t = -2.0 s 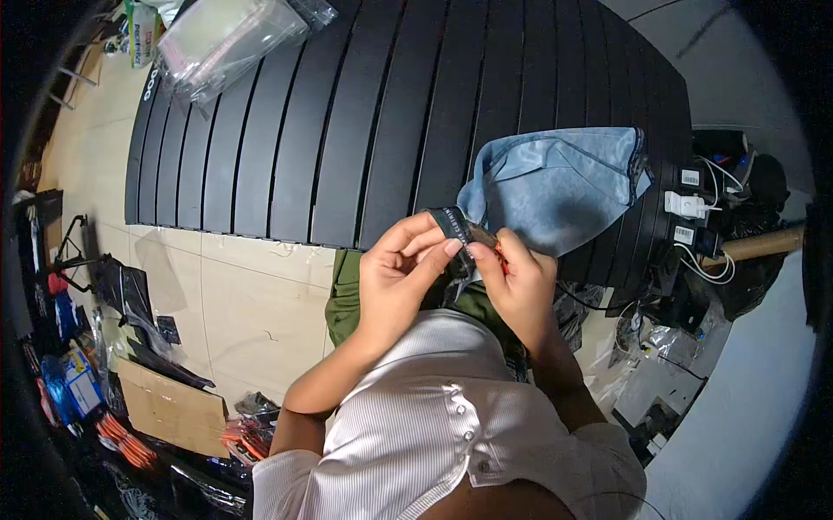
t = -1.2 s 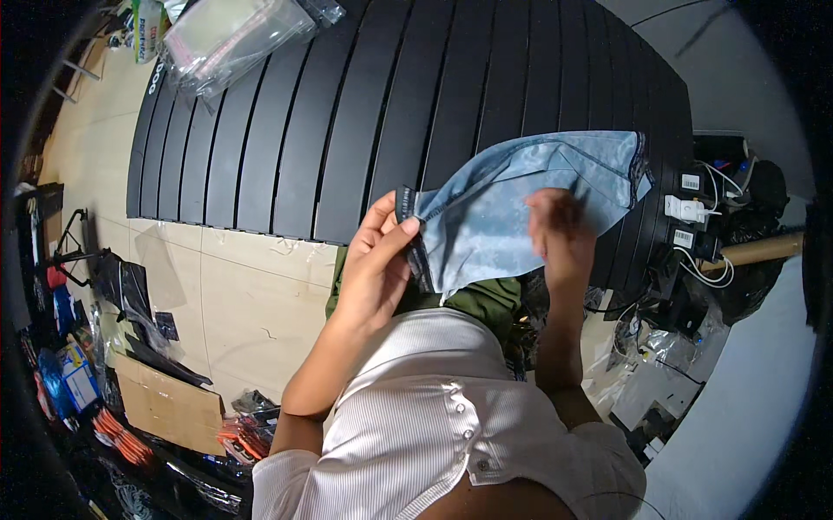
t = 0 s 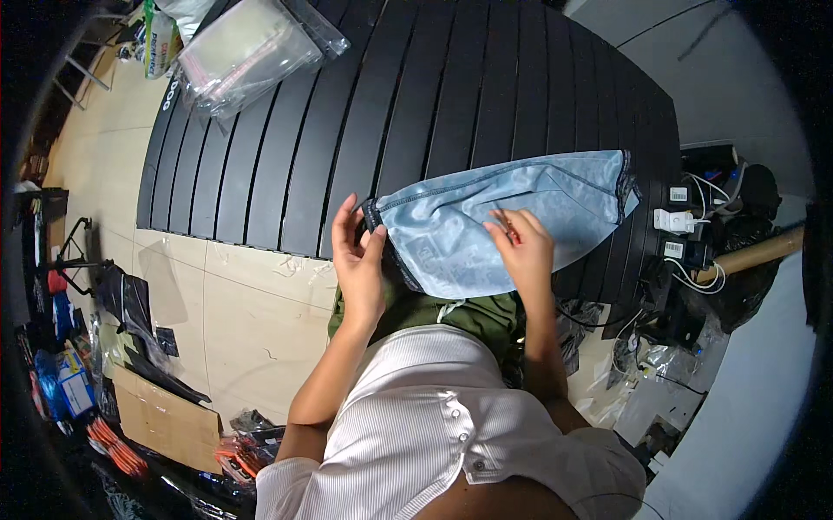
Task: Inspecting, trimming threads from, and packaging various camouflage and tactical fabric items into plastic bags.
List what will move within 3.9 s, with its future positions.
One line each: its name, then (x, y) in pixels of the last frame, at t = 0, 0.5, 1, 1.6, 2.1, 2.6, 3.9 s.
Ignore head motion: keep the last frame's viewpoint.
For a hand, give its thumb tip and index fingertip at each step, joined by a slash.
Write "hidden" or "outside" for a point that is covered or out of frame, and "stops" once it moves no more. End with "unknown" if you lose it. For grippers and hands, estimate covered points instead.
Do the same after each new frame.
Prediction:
camouflage sleeve with light blue inside: (501, 218) (498, 223) (500, 222) (490, 228) (491, 242) (507, 218) (492, 200)
red thread snips: (512, 231) (524, 218) (490, 224) (533, 222) (282, 345) (569, 198) hidden
left hand: (383, 231)/(354, 200) (382, 229)/(352, 198) (387, 229)/(364, 195) (385, 224)/(363, 191) (419, 227)/(401, 189) (410, 264)/(416, 241) (342, 176)/(349, 166)
right hand: (493, 224)/(500, 215) (500, 214)/(506, 215) (485, 220)/(494, 210) (515, 206)/(516, 208) (324, 312)/(316, 295) (548, 194)/(557, 185) (595, 202)/(601, 213)

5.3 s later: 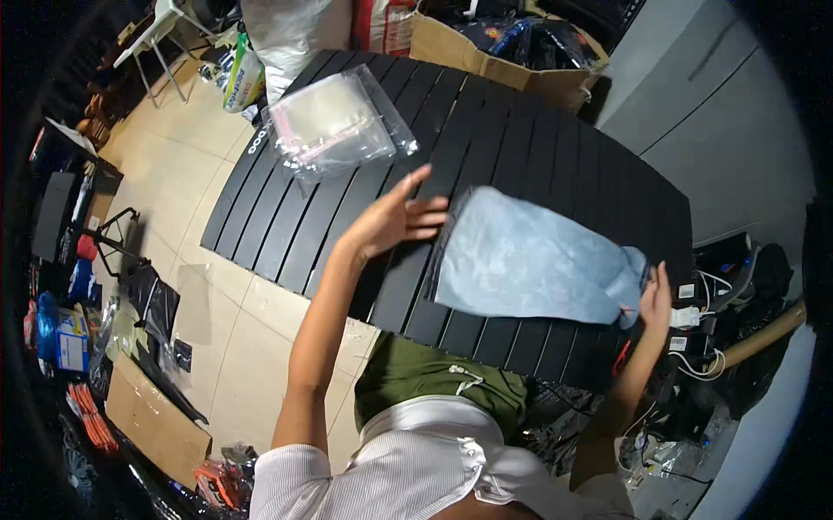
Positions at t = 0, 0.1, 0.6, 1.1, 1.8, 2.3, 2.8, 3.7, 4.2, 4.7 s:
camouflage sleeve with light blue inside: (534, 263) (534, 271) (532, 271) (524, 293) (546, 313) (565, 278) (580, 275) (569, 264) (610, 302) (521, 266)
left hand: (413, 183)/(429, 171) (418, 207)/(423, 194) (445, 292)/(431, 280) (453, 298)/(443, 304) (478, 302)/(465, 311) (568, 366)/(565, 352) (526, 411)/(542, 398) (525, 251)/(499, 243) (333, 186)/(339, 176) (452, 260)/(436, 247)
right hand: (662, 267)/(651, 263) (647, 269)/(637, 266) (540, 258)/(534, 250) (591, 260)/(598, 252) (648, 292)/(636, 301) (523, 309)/(514, 301) (506, 273)/(507, 264) (548, 224)/(538, 223) (708, 342)/(703, 317) (601, 294)/(620, 267)

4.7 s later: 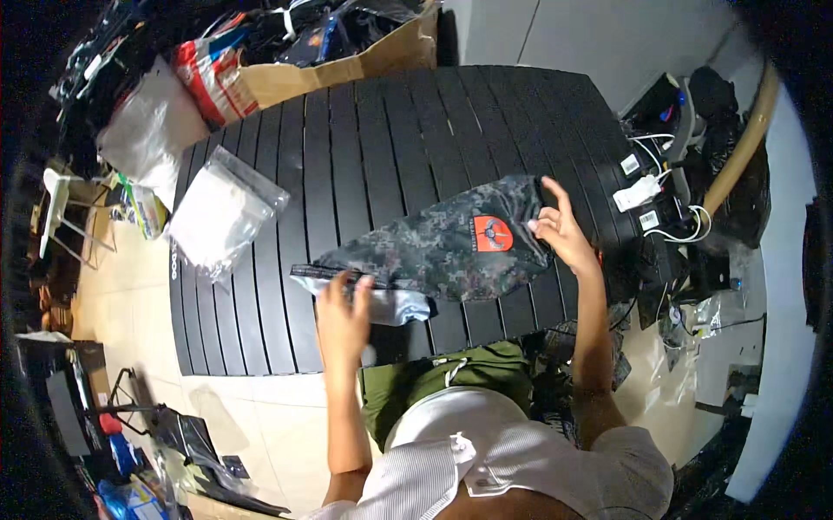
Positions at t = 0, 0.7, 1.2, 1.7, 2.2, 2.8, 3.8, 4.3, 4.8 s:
camouflage sleeve with light blue inside: (429, 250) (426, 247) (425, 244) (417, 249) (430, 247) (457, 145) (406, 281) (388, 290) (376, 295)
red thread snips: (597, 255) (597, 255) (597, 255) (597, 255) (597, 255) (597, 255) (605, 264) (617, 253) (571, 276)
left hand: (363, 283)/(348, 277) (323, 316)/(322, 310) (325, 288)/(315, 284) (288, 265)/(316, 265) (329, 296)/(313, 280) outside (289, 331)/(300, 323) (312, 342)/(312, 317) (340, 333)/(343, 313)
right hand: (531, 225)/(538, 187) (532, 223)/(529, 199) (497, 223)/(509, 218) (559, 183)/(548, 166) (534, 129)/(534, 95) (443, 309)/(462, 256) (604, 247)/(623, 254) (610, 252)/(620, 264) (518, 269)/(504, 240)

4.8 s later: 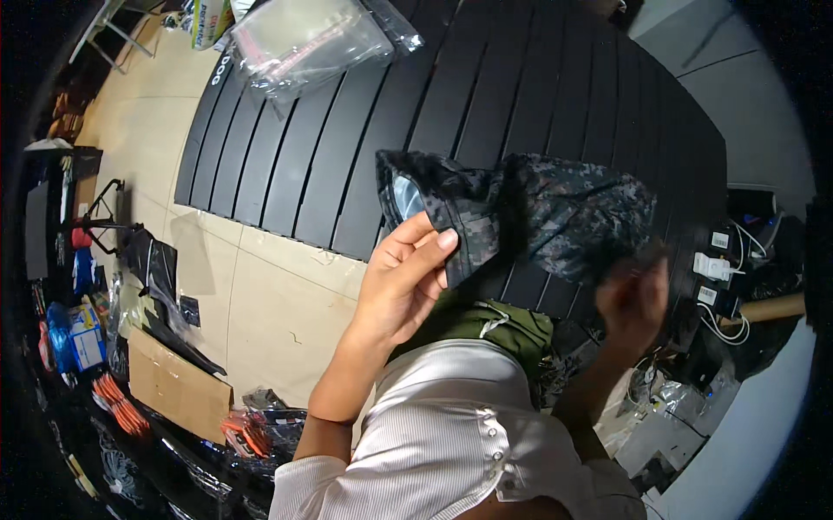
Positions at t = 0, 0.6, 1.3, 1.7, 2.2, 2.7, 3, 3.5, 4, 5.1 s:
camouflage sleeve with light blue inside: (518, 214) (546, 218) (550, 222) (554, 226) (547, 225) (541, 235) (544, 233) (521, 214) (564, 233) (530, 231)
red thread snips: (636, 297) (544, 288) (561, 285) (543, 298) (544, 281) (648, 253) (664, 244) (660, 233) (748, 285) (701, 289)
left hand: (447, 235)/(458, 211) (491, 276)/(493, 233) (496, 282)/(471, 206) (499, 286)/(475, 203) (497, 285)/(476, 201) (479, 274)/(429, 183) (461, 258)/(431, 189) (356, 187)/(350, 154) (197, 173)/(198, 136) (396, 220)/(386, 140)
right hand: (647, 278)/(645, 241) (501, 287)/(530, 262) (522, 284)/(545, 270) (504, 294)/(536, 285) (511, 277)/(535, 273) (632, 260)/(620, 270) (642, 237)/(643, 251) (637, 228)/(650, 238) (763, 261)/(766, 264) (713, 264)/(719, 269)

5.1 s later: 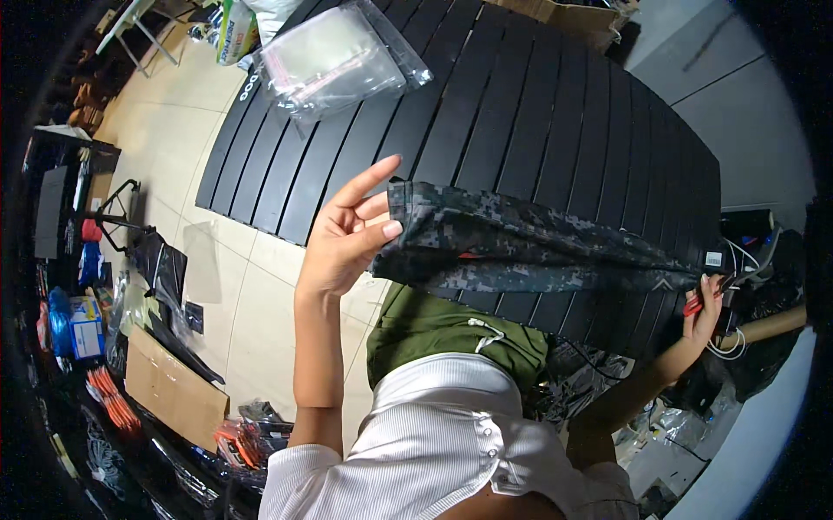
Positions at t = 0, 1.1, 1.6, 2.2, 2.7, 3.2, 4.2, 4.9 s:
camouflage sleeve with light blue inside: (521, 247) (543, 257) (547, 239) (540, 237) (536, 238) (537, 240) (540, 238) (514, 234)
red thread snips: (694, 303) (647, 277) (647, 299) (606, 342) (595, 335) (599, 329) (630, 347) hidden
left hand: (398, 227)/(392, 160) (557, 228)/(570, 218) (591, 306)/(573, 310) (575, 294)/(580, 288) (576, 290)/(574, 295) (580, 297)/(579, 305) (584, 295)/(584, 301) (550, 276)/(554, 280)
right hand: (704, 277)/(711, 282) (611, 291)/(640, 290) (610, 307)/(640, 305) (582, 346)/(615, 333) (573, 340)/(610, 335) (577, 334)/(617, 337) (598, 336)/(633, 323) (578, 331)/(583, 348)

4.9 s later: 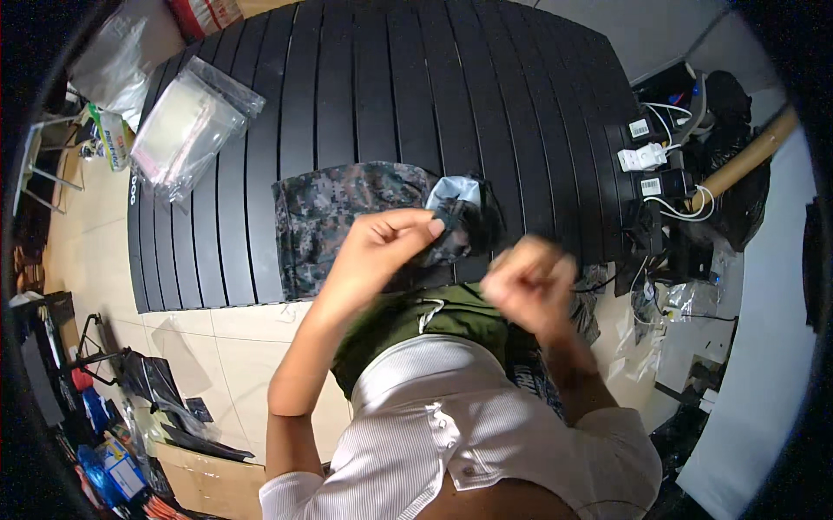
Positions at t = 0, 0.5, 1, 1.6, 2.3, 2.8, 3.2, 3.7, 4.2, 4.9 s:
camouflage sleeve with light blue inside: (377, 205) (383, 235) (363, 205) (378, 210) (382, 218) (385, 220) (385, 221) (381, 223) (382, 225) (445, 208)
red thread snips: hidden hidden (509, 262) (502, 263) (494, 265) (495, 264) (498, 264) (520, 243) (576, 199) (583, 215)
left hand: (435, 229)/(446, 230) (407, 208)/(417, 205) (423, 244)/(426, 232) (442, 252)/(448, 247) (452, 260)/(461, 253) (443, 261)/(456, 253) (454, 270)/(464, 259) (454, 271)/(466, 256) (491, 305)/(483, 293) (351, 208)/(321, 180)
right hand: (492, 273)/(507, 288) (360, 336)/(357, 327) (476, 239)/(476, 229) (519, 207)/(531, 213) (457, 294)/(503, 262) (460, 289)/(510, 267) (467, 284)/(515, 265) (481, 270)/(520, 247) (565, 200)/(580, 186) (568, 192)/(568, 186)

